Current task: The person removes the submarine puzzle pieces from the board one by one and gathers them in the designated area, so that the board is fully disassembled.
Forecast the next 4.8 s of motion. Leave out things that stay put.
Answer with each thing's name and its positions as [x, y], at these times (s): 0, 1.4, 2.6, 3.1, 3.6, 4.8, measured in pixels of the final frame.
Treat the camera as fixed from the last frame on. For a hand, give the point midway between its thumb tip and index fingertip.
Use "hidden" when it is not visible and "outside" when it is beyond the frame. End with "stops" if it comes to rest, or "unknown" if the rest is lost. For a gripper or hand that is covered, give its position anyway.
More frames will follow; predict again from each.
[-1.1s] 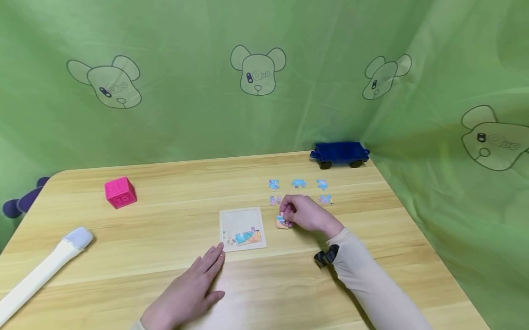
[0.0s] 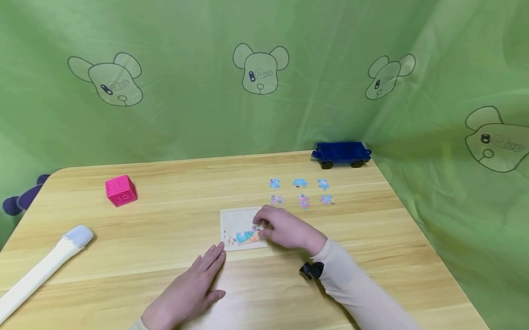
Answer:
turquoise edge puzzle piece: [244, 237] [243, 237] [282, 221] [310, 223] [306, 220] [307, 220]
right hand: [270, 227] [256, 240] [295, 216] [323, 217] [320, 211] [267, 238]

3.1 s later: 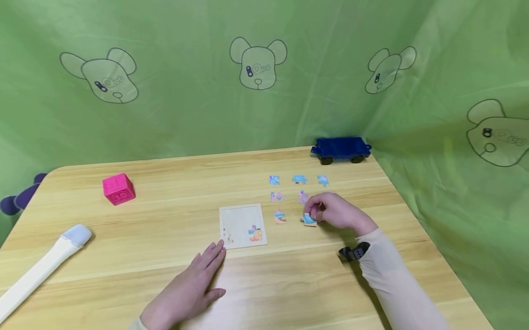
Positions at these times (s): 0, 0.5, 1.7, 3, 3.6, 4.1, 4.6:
orange corner puzzle piece: [255, 234] [255, 234] [255, 235] [254, 235] [291, 210] [327, 211] [333, 216]
right hand: [323, 213] [319, 208] [267, 236] [265, 228] [302, 202] [337, 201] [342, 206]

